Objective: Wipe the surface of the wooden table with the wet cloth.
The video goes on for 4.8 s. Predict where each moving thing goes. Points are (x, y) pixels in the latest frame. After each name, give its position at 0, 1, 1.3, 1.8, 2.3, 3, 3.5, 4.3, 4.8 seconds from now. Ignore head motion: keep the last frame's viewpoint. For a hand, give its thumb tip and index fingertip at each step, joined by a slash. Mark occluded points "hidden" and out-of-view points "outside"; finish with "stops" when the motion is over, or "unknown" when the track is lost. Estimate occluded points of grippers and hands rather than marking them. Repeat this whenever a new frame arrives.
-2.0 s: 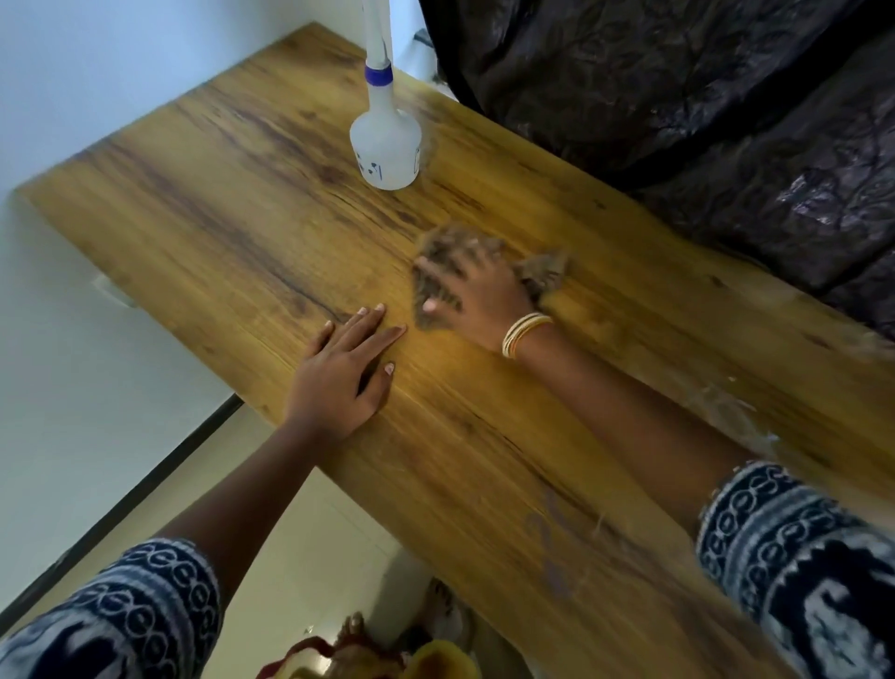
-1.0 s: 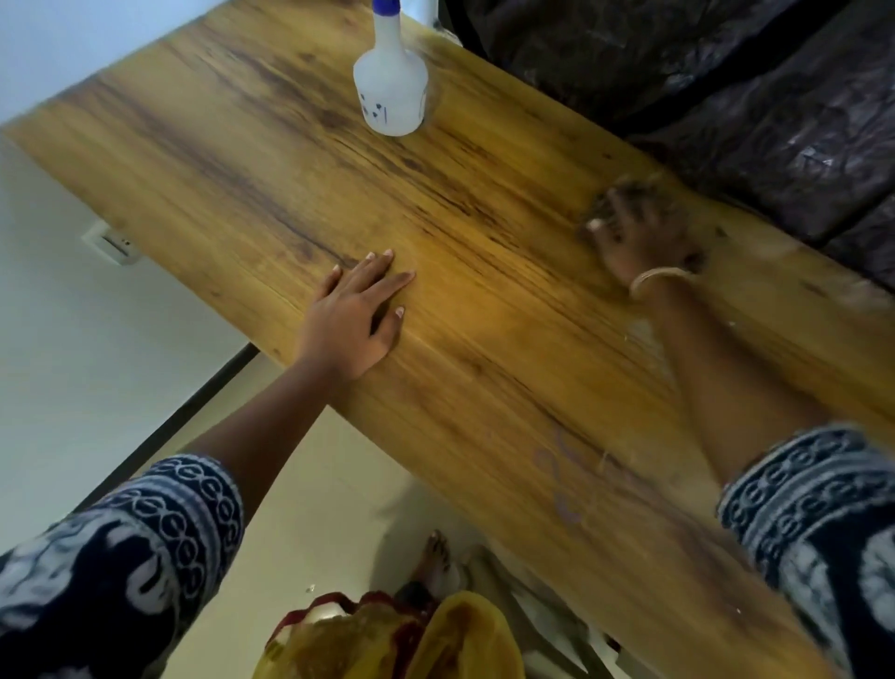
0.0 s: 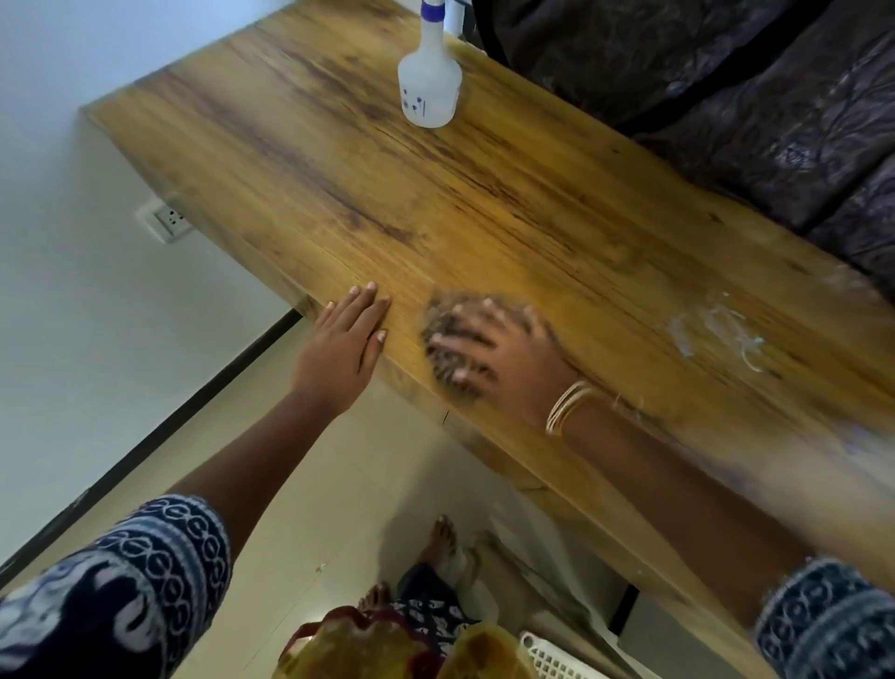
brown and black checked cloth: (468, 339) (655, 310) (555, 427) (602, 403) (794, 348) (780, 319) (759, 303) (818, 284) (712, 236)
left hand: (380, 331)/(382, 300) (462, 398)/(461, 355) (505, 424)/(501, 360) (512, 425)/(503, 359) (546, 394)/(549, 353) (540, 374)/(540, 331) (631, 345)/(633, 291) (652, 312)/(665, 265) (678, 309)/(677, 265)
right hand: (458, 369)/(440, 331) (625, 321)/(641, 294) (554, 464)/(541, 414) (573, 445)/(572, 397) (746, 344)/(777, 325) (746, 318)/(777, 305) (752, 319)/(770, 295) (805, 295)/(833, 281) (685, 259)/(690, 236)

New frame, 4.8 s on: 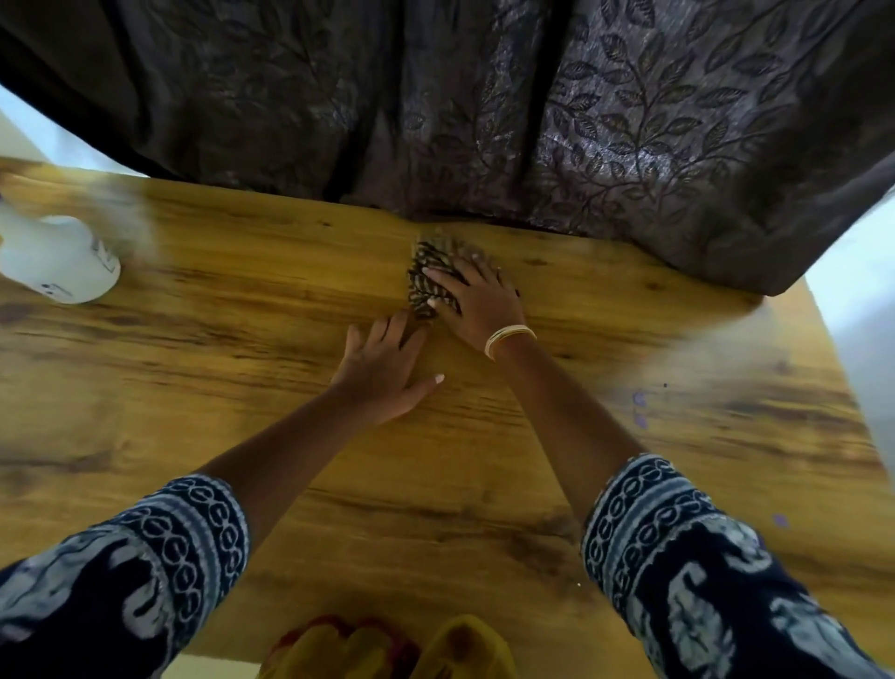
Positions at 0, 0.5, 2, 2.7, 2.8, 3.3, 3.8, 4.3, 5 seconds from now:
brown and black checked cloth: (447, 273) (728, 303) (725, 298) (712, 347) (600, 357) (810, 418) (734, 422) (612, 452) (697, 547)
left hand: (441, 373)/(425, 322) (539, 345)/(531, 297) (545, 357)/(533, 293) (560, 391)/(529, 334) (568, 417)/(530, 352) (567, 511)/(527, 412) (566, 582)/(506, 448) (558, 616)/(509, 477) (555, 656)/(512, 518)
right hand: (434, 307)/(432, 278) (683, 307)/(715, 292) (688, 304)/(706, 286) (654, 370)/(672, 339) (575, 394)/(579, 354) (742, 417)/(771, 396) (714, 455)/(727, 416) (579, 503)/(584, 454) (649, 578)/(670, 527)

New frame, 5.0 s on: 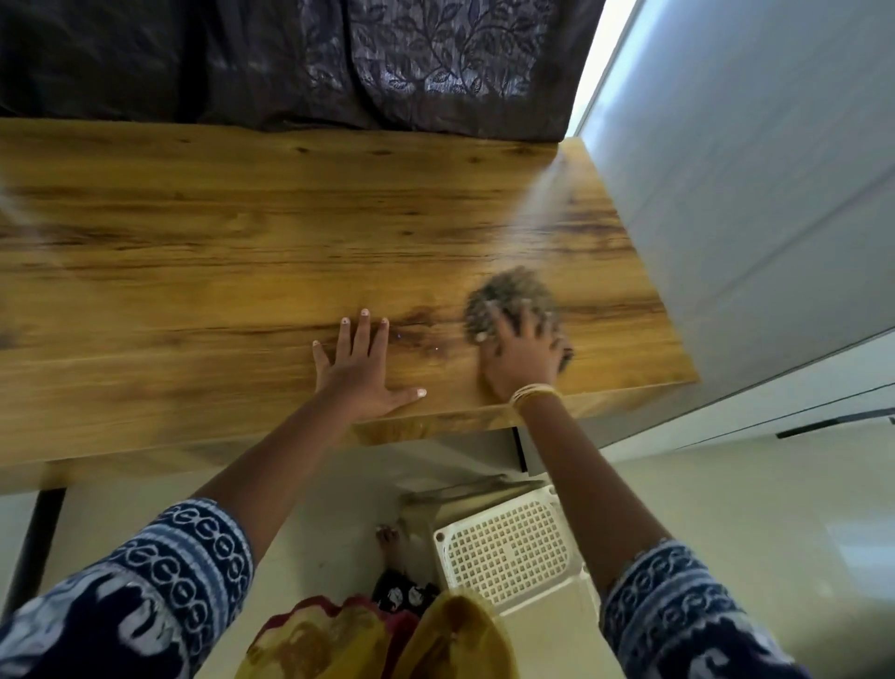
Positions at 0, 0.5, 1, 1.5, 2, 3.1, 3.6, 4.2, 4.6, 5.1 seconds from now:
brown and black checked cloth: (513, 308) (641, 341) (326, 361) (428, 341) (438, 304) (443, 345) (642, 330) (414, 358) (168, 382) outside
left hand: (425, 392)/(382, 318) (405, 390)/(378, 330) (282, 436)/(245, 372) (267, 436)/(243, 373) (123, 432)/(98, 396) (311, 393)/(293, 345) (360, 397)/(348, 346) (173, 450)/(183, 415) outside outside
right hand: (487, 337)/(497, 304) (596, 357)/(620, 336) (334, 397)/(320, 364) (381, 361)/(408, 331) (415, 327)/(439, 300) (473, 372)/(450, 350) (624, 355)/(638, 332) (373, 374)/(406, 347) (108, 410)/(155, 367) outside

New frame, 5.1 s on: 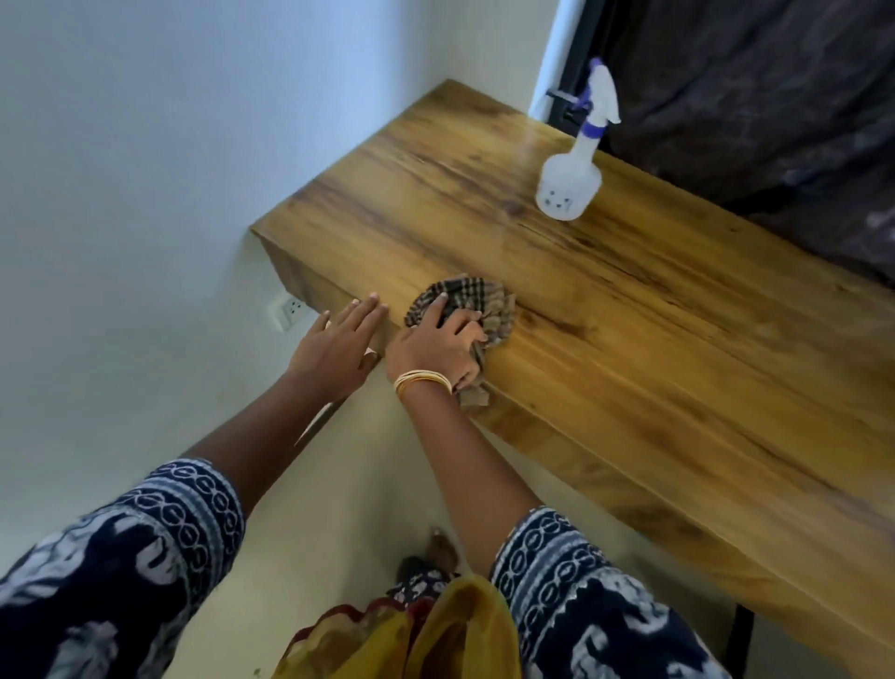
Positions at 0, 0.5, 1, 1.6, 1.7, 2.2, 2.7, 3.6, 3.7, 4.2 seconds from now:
brown and black checked cloth: (464, 315) (354, 225) (293, 210) (304, 216) (312, 208) (324, 192) (327, 189) (452, 88) (450, 87) (419, 158)
left hand: (369, 353)/(372, 302) (280, 293)/(266, 246) (258, 283)/(254, 252) (248, 283)/(242, 250) (242, 288)/(237, 250) (253, 274)/(254, 232) (286, 237)/(292, 223) (373, 203)/(357, 168) (374, 204)/(358, 168) (372, 201)/(364, 178)
right hand: (411, 324)/(446, 293) (323, 250)/(336, 218) (270, 233)/(281, 221) (296, 221)/(306, 213) (295, 214)/(306, 202) (320, 205)/(321, 191) (330, 204)/(323, 193) (444, 99)/(450, 91) (441, 103)/(445, 94) (409, 184)/(402, 167)

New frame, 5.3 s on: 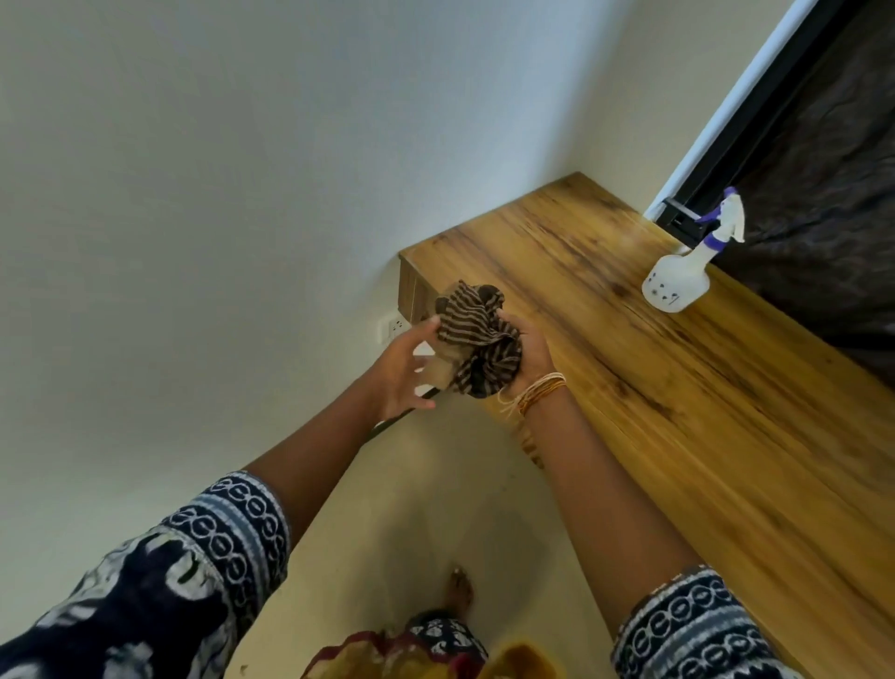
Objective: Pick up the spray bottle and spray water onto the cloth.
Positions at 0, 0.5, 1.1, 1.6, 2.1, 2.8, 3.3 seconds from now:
brown and black checked cloth: (477, 337) (530, 328) (558, 292) (533, 283) (472, 288) (450, 290) (451, 292)
white spray bottle with purple trigger: (689, 267) (689, 267) (685, 272) (627, 324) (575, 353) (563, 350) (577, 307)
left hand: (444, 321)/(441, 334) (541, 304)/(536, 316) (575, 277)/(564, 286) (535, 253)/(539, 262) (465, 249)/(475, 262) (441, 250)/(453, 263) (443, 253)/(458, 266)
right hand: (490, 315)/(461, 319) (586, 289)/(586, 305) (681, 243)/(701, 244) (588, 250)/(577, 261) (520, 261)/(513, 285) (504, 264)/(497, 276) (567, 230)/(556, 229)

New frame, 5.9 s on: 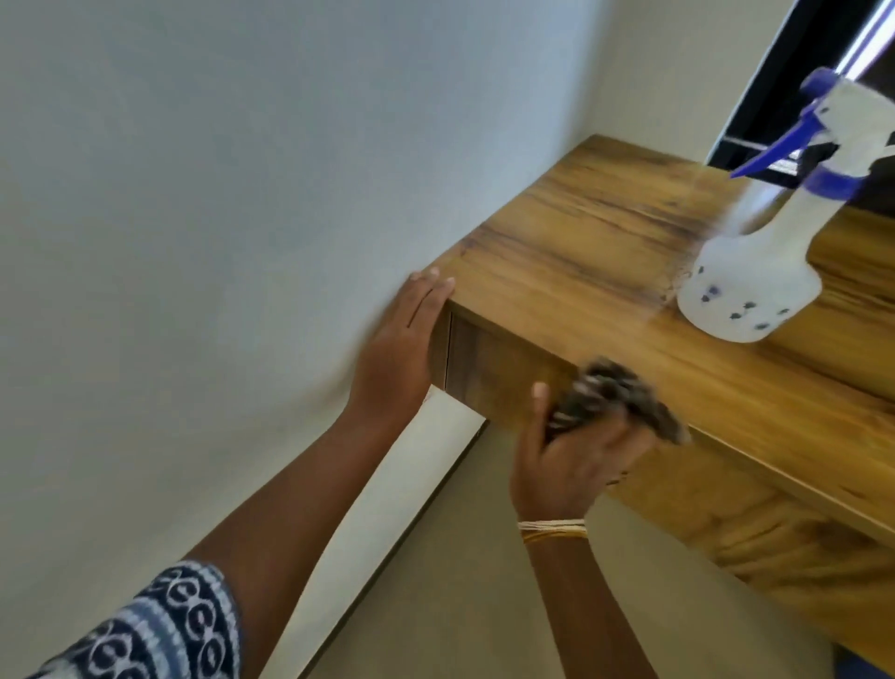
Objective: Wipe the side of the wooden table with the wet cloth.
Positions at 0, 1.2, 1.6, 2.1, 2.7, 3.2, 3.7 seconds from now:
brown and black checked cloth: (608, 402) (481, 350) (501, 332) (478, 333) (579, 456) (673, 470) (802, 522)
left hand: (414, 331)/(438, 278) (439, 357)/(426, 319) (432, 392)/(444, 373) (399, 403)/(440, 390) (486, 428)/(472, 382) (531, 447)/(486, 386) (619, 485)/(631, 424)
right hand: (519, 382)/(570, 369) (459, 369)/(461, 315) (473, 357)/(449, 316) (463, 357)/(438, 321) (570, 471)/(537, 442) (644, 493)/(615, 455) (772, 518)/(759, 478)

